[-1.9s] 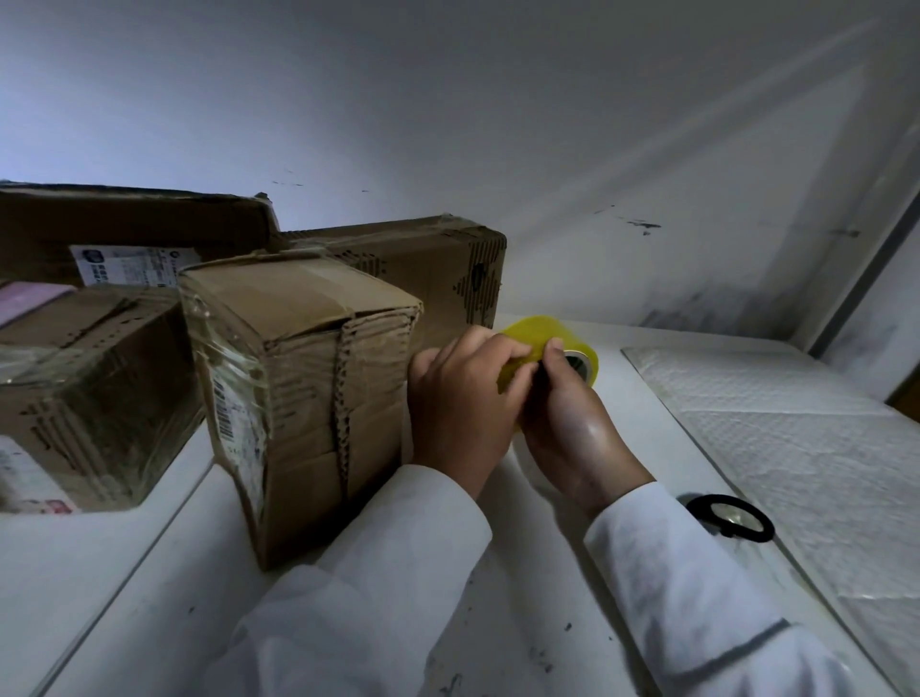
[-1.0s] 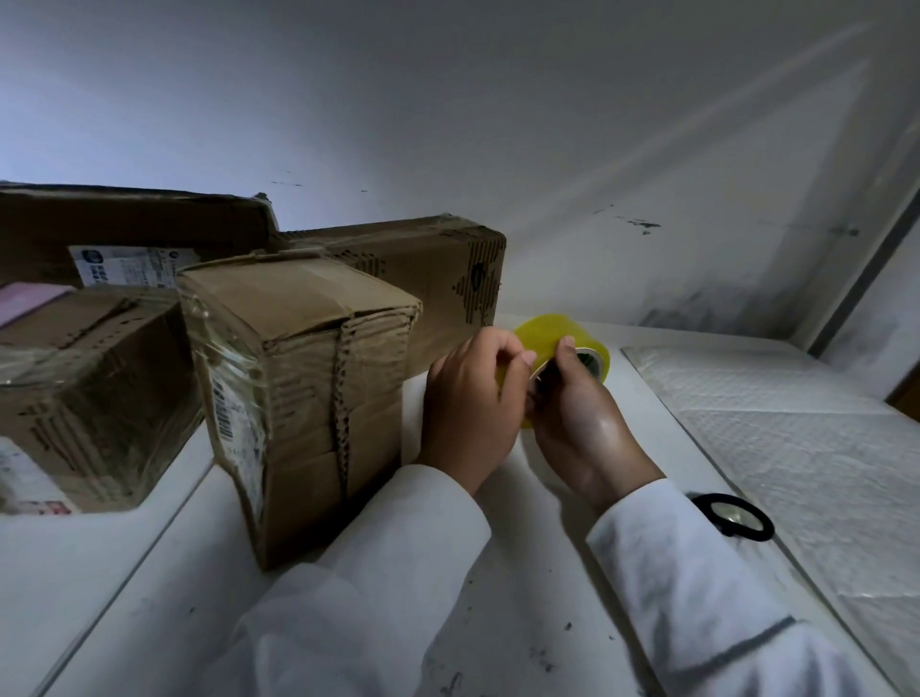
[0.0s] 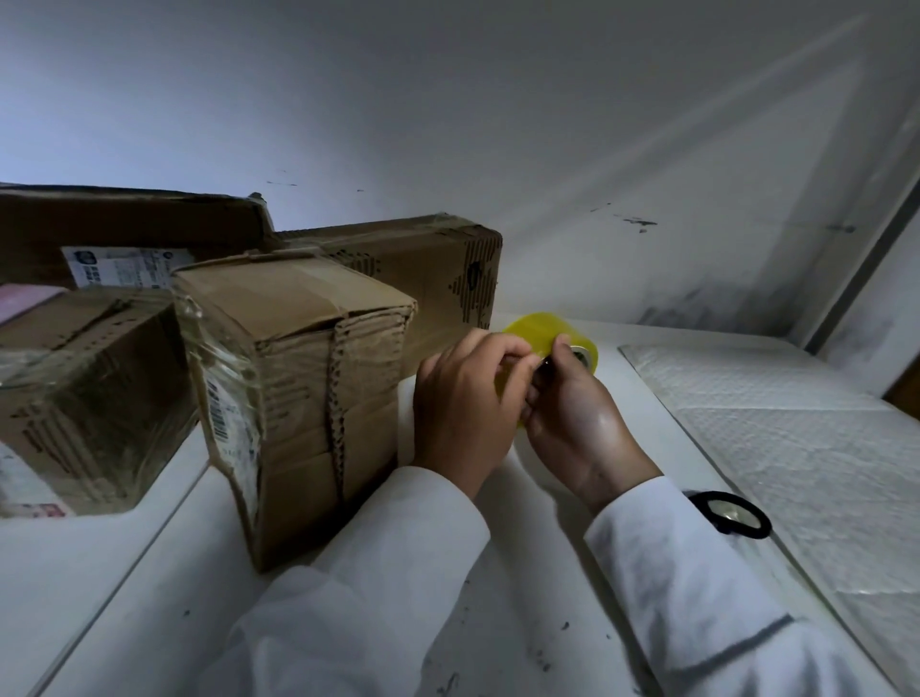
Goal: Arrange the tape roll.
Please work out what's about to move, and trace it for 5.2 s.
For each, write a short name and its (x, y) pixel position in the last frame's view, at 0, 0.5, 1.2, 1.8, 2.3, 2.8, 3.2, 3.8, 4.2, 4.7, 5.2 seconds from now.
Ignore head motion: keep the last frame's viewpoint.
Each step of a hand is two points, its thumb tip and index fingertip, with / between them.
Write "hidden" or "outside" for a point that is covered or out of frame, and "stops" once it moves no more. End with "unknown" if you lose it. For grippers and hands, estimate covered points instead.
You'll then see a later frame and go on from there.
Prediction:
yellow tape roll: (548, 356) (551, 355) (544, 355) (546, 418) (527, 345) (549, 352) (553, 341) (554, 349) (554, 350) (549, 352) (556, 351)
left hand: (532, 352)/(529, 353) (534, 383)/(529, 387) (525, 362)/(521, 367) (566, 360)/(571, 339) (506, 310)/(516, 334) (503, 360)/(507, 354) (502, 356)/(510, 363) (511, 371)/(512, 379) (498, 352)/(510, 350) (494, 369)/(499, 371) (502, 352)/(509, 351)
right hand: (554, 334)/(505, 346) (570, 334)/(526, 335) (539, 337)/(488, 350) (612, 286)/(534, 376) (623, 301)/(591, 354) (516, 351)/(498, 357) (530, 339)/(515, 349) (525, 346)/(516, 363) (524, 345)/(509, 356) (511, 361)/(510, 381) (520, 359)/(520, 379)

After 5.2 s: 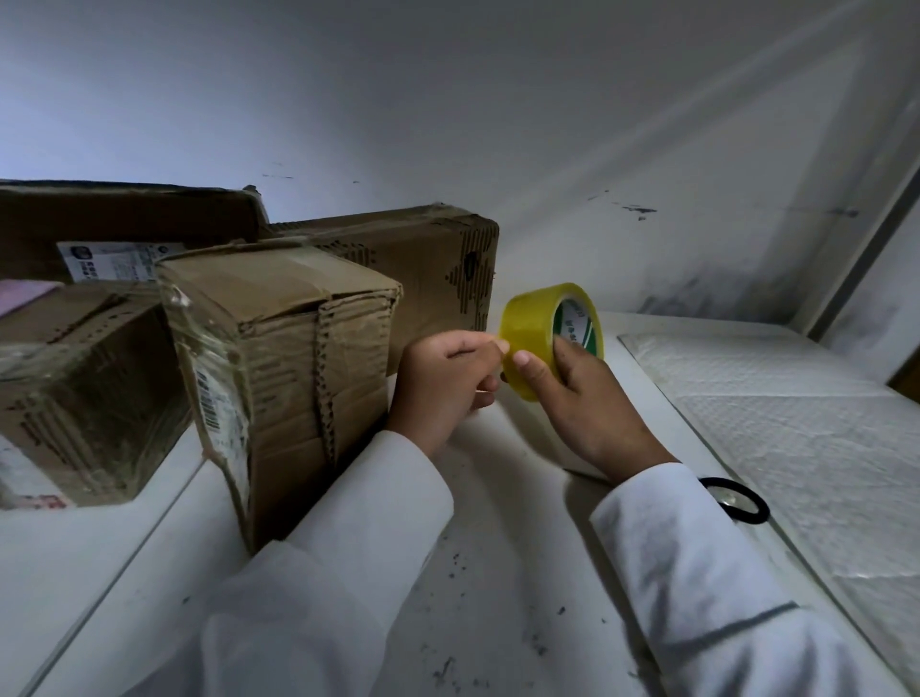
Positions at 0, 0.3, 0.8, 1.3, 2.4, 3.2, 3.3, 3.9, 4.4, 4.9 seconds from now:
yellow tape roll: (552, 339) (554, 340) (543, 344) (556, 343) (548, 342) (549, 340) (549, 338) (557, 337) (545, 342) (554, 362)
left hand: (498, 341)/(505, 340) (498, 351)/(508, 356) (492, 356)/(486, 374) (504, 363)/(514, 369) (501, 365)/(509, 363) (504, 364)/(510, 363) (500, 365)/(507, 363) (510, 352)/(520, 353) (500, 367)/(491, 378) (519, 378)/(501, 384)
right hand: (515, 348)/(516, 368) (518, 349)/(519, 368) (507, 353)/(518, 381) (524, 339)/(523, 366) (517, 341)/(520, 370) (515, 341)/(515, 366) (515, 342)/(512, 363) (521, 338)/(518, 357) (504, 352)/(520, 380) (525, 351)/(557, 391)

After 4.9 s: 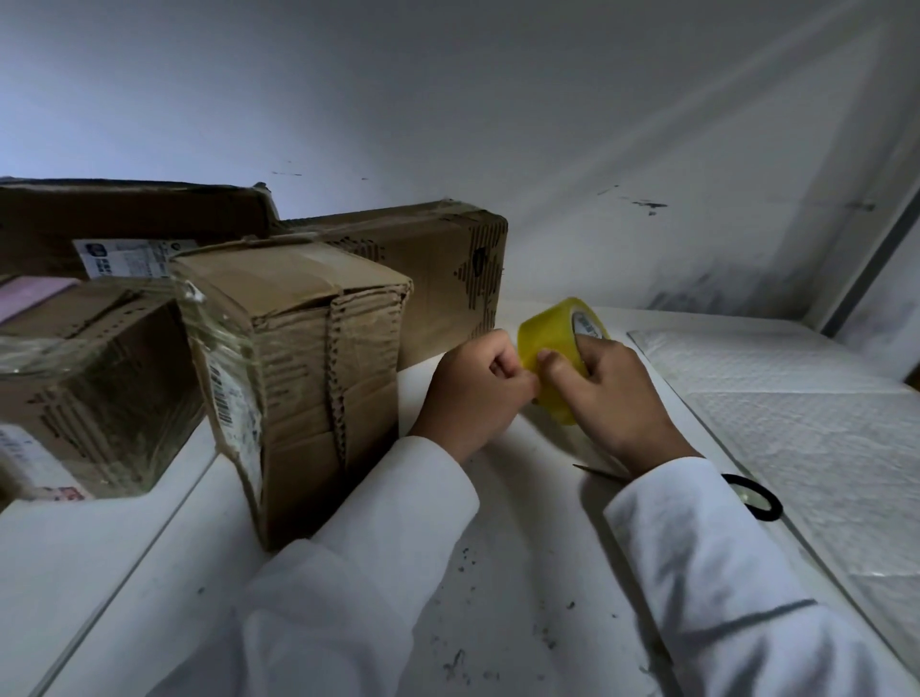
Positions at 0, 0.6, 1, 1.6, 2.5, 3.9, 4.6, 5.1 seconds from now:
yellow tape roll: (563, 358) (575, 368) (590, 381) (586, 366) (600, 368) (599, 353) (586, 397) (597, 385)
left hand: (528, 373)/(510, 379) (553, 346)/(546, 371) (565, 348)/(561, 373) (547, 362)/(546, 371) (572, 355)/(589, 361) (533, 363)/(524, 323) (455, 323)/(455, 339) (453, 327)/(462, 330)
right hand: (535, 347)/(567, 387) (569, 341)/(567, 379) (581, 332)/(569, 378) (573, 331)/(582, 372) (629, 302)/(596, 342) (658, 304)/(616, 309) (608, 315)/(571, 355) (614, 309)/(622, 355)

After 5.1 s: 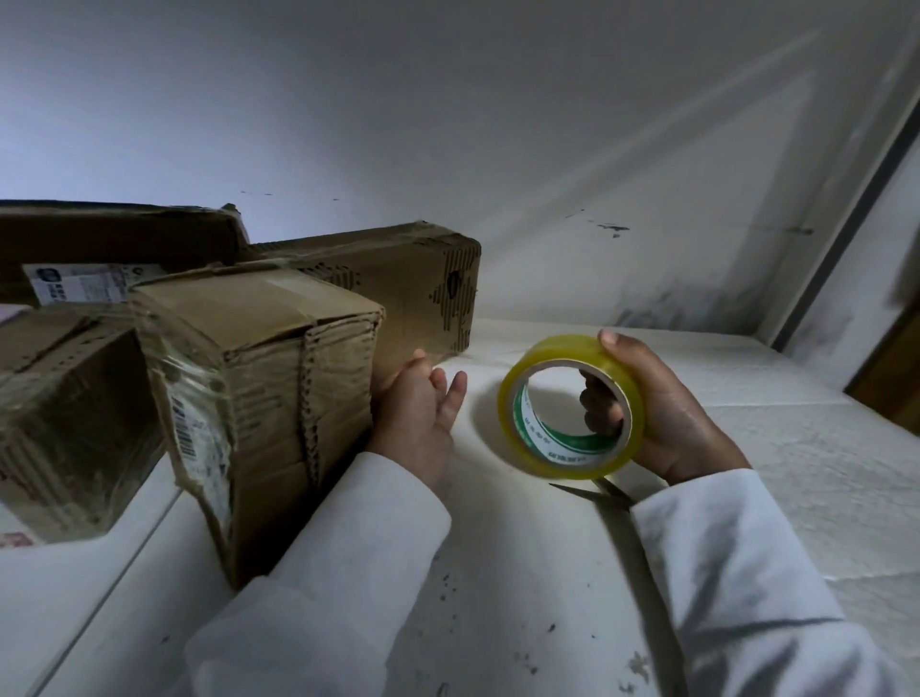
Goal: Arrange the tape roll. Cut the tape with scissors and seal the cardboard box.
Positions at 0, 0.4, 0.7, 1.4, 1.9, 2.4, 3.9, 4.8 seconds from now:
yellow tape roll: (571, 407) (592, 383) (589, 384) (570, 383) (580, 382) (561, 382) (504, 441) (459, 516)
black-handled scissors: (612, 497) (612, 497) (612, 497) (612, 497) (612, 497) (612, 497) (612, 497) (643, 460)
left hand: (429, 349)/(438, 352) (457, 358)/(457, 348) (499, 384)/(537, 397) (533, 384)/(520, 414) (479, 359)/(474, 336) (496, 365)/(501, 379) (507, 245)/(523, 269) (485, 296)/(500, 329)
right hand: (585, 334)/(593, 377) (604, 328)/(607, 370) (580, 362)/(599, 387) (571, 370)/(585, 378) (593, 342)/(606, 375) (580, 339)/(579, 369) (647, 497)/(667, 470) (679, 563)/(720, 537)

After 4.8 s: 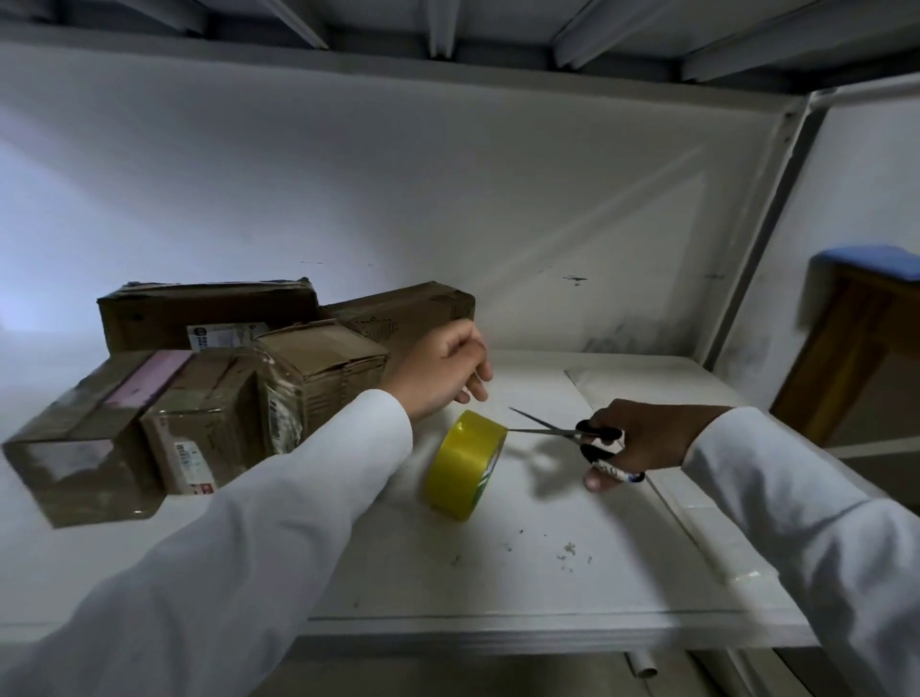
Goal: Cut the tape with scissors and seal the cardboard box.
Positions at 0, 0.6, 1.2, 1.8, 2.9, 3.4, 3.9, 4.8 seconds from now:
yellow tape roll: (464, 464) (458, 442) (471, 457) (463, 456) (500, 413) (500, 413) (499, 368) (500, 373)
black-handled scissors: (578, 437) (531, 421) (539, 432) (513, 428) (532, 414) stops
left hand: (475, 342)/(483, 359) (443, 323)/(458, 336) (478, 389)/(432, 322) (468, 319)/(488, 315) (570, 316)/(589, 320) (438, 284)/(452, 291) (506, 385)/(495, 389) (487, 343)/(492, 350)
right hand: (582, 480)/(606, 468) (519, 441)/(562, 443) (537, 461)/(563, 449) (529, 451)/(519, 420) (562, 335)/(555, 322) (689, 400)/(690, 405) (605, 466)/(607, 467) (587, 352)/(596, 363)

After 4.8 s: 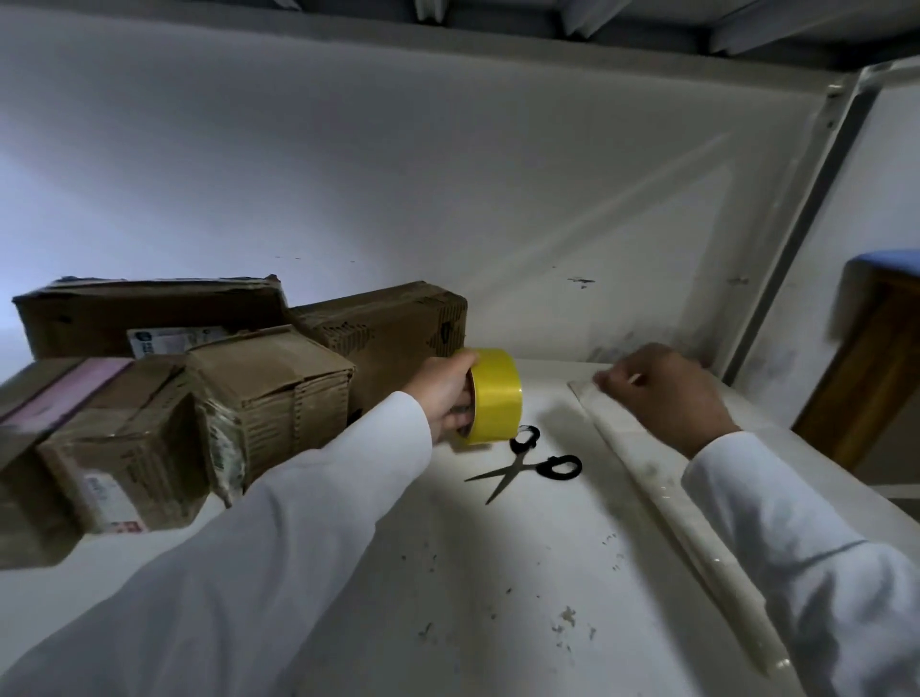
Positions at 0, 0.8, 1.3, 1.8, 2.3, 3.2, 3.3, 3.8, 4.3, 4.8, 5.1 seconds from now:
yellow tape roll: (489, 395) (462, 524) (439, 560) (417, 481) (400, 556) (541, 492) (561, 496) (532, 564) (536, 566) (559, 524) (564, 515)
small worn cardboard box with barcode label: (270, 407) (270, 407) (270, 407) (270, 407) (270, 407) (339, 485) (329, 493) (328, 533) (338, 499) (349, 459) (362, 482)
left hand: (476, 356)/(482, 363) (491, 430)/(468, 389) (449, 466)/(437, 474) (413, 369)/(422, 393) (396, 313)/(380, 341) (436, 421)/(412, 311) (433, 453)/(438, 348) (430, 352)/(427, 403) (323, 367)/(265, 341) (318, 341)/(306, 350) (340, 408)/(346, 385)
right hand: (595, 370)/(605, 383) (479, 422)/(478, 427) (438, 437)/(440, 447) (420, 441)/(418, 487) (364, 429)/(401, 386) (532, 386)/(504, 379) (548, 388)/(518, 382) (500, 422)/(470, 419) (495, 423)/(467, 431) (540, 405)/(511, 410) (551, 397)/(521, 402)

